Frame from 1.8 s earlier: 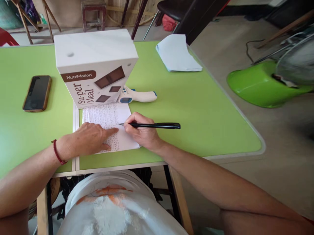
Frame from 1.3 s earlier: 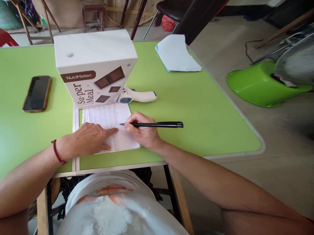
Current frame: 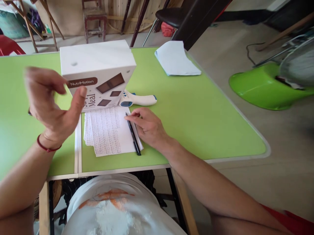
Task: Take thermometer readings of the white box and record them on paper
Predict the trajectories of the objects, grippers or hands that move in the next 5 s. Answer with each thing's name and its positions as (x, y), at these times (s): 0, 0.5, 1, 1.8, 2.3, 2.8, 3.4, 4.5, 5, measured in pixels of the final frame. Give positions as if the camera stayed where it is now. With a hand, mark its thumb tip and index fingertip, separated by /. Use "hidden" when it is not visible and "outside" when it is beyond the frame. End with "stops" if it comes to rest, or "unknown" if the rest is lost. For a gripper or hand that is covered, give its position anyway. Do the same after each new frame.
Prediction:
white Super Meal box: (98, 76) (99, 80) (99, 92) (106, 108) (104, 109) (105, 108) (105, 107) (98, 80) (100, 78)
white and blue infrared thermometer: (137, 100) (131, 100) (158, 76) (127, 127) (125, 127) (126, 127) (126, 126) (134, 103) (140, 103)
left hand: (91, 93)/(71, 86) (94, 103)/(84, 82) (93, 109)/(93, 97) (98, 115)/(97, 101) (97, 120)/(95, 107) (97, 120)/(95, 109) (96, 126)/(98, 110) (91, 103)/(85, 89) (92, 134)/(80, 132)
right hand: (134, 119)/(123, 119) (136, 107)/(130, 98) (143, 96)/(150, 84) (115, 146)/(117, 138) (113, 147)/(118, 144) (113, 147)/(118, 144) (112, 149)/(115, 143) (137, 109)/(132, 98) (128, 125)/(126, 125)

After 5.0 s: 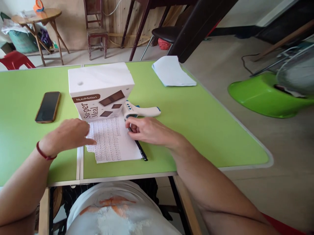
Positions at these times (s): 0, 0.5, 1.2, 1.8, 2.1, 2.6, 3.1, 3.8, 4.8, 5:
black pen: (138, 143) (156, 142) (155, 139) stops
left hand: (95, 141)/(83, 139) (108, 160)/(116, 141) stops
right hand: (129, 133)/(127, 132) (127, 139)/(122, 138) (128, 137)/(131, 141) (127, 138)/(130, 142) (127, 137)/(131, 141) (127, 137)/(131, 142) (127, 137)/(132, 142) (128, 137)/(132, 141) stops

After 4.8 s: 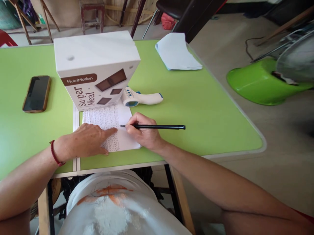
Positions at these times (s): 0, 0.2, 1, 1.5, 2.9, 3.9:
white Super Meal box: (96, 71) (96, 71) (96, 71) hidden (106, 97) (106, 97)
white and blue infrared thermometer: (140, 98) (140, 98) (140, 98) (135, 96) (131, 115) (129, 116)
black pen: (153, 127) (152, 127) (135, 130) (128, 130) stops
left hand: (105, 151)/(113, 131) (105, 151)/(113, 131) (109, 144)/(109, 136) unknown
right hand: (127, 125)/(133, 129) (127, 126)/(132, 130) (133, 114)/(127, 118) (141, 101)/(132, 89) (121, 134)/(117, 129) (116, 135)/(117, 132)

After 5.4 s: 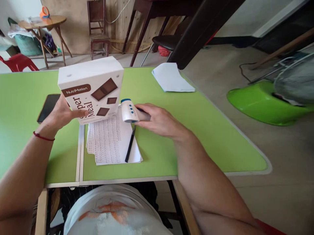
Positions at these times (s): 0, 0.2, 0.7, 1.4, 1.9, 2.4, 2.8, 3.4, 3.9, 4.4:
black pen: (130, 144) (130, 144) (130, 144) (124, 142) (124, 137) (147, 136) (153, 145) stops
left hand: (91, 113)/(89, 98) (91, 114)/(88, 99) (88, 117)/(86, 107) (106, 157)/(114, 139) (106, 157)/(115, 139) (107, 156)/(115, 140) (107, 157)/(118, 144) stops
right hand: (136, 122)/(131, 109) (136, 117)/(131, 108) (138, 116)/(131, 111) (137, 133)/(134, 137) (140, 129)/(137, 133) (125, 137)/(125, 135) (129, 140)/(134, 145) stops

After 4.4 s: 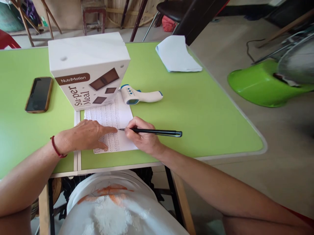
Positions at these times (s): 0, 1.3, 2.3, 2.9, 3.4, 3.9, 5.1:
white Super Meal box: (89, 72) (89, 72) (89, 72) (89, 72) (89, 72) (86, 73) (103, 90)
white and blue infrared thermometer: (140, 96) (140, 96) (140, 96) (140, 96) (140, 96) (134, 96) (130, 107)
black pen: (151, 131) (153, 130) (153, 130) (159, 130) (129, 126) (112, 131) (112, 131)
left hand: (104, 146)/(114, 132) (105, 145)/(115, 131) (105, 145)/(115, 131) (105, 145)/(115, 131) (102, 145)/(103, 142) (79, 106)/(75, 90) (98, 106)/(91, 90)
right hand: (127, 129)/(132, 134) (129, 128)/(134, 132) (129, 128)/(135, 132) (131, 123)/(134, 126) (138, 110)/(135, 117) (140, 102)/(133, 96) (122, 125)/(120, 121)

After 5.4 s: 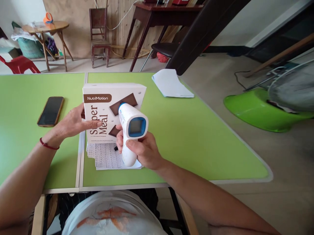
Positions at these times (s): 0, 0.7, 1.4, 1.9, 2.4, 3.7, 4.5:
white Super Meal box: (112, 113) (112, 113) (112, 113) (112, 113) (112, 113) (101, 95) (100, 94)
white and blue infrared thermometer: (132, 130) (131, 132) (131, 131) (130, 132) (131, 132) (135, 116) (141, 117)
black pen: (117, 148) (117, 148) (117, 148) (117, 148) (117, 148) (117, 148) (129, 143)
left hand: (104, 125)/(99, 111) (104, 126)/(101, 111) (103, 127)/(100, 111) (104, 127)/(101, 109) (103, 127)/(101, 109) (94, 113)/(87, 97) (109, 156)/(112, 135)
right hand: (122, 142)/(120, 135) (120, 144)/(122, 142) (121, 144)/(119, 141) (121, 146)/(116, 138) (122, 146)/(119, 138) (137, 122)/(133, 112) (142, 136)/(141, 142)

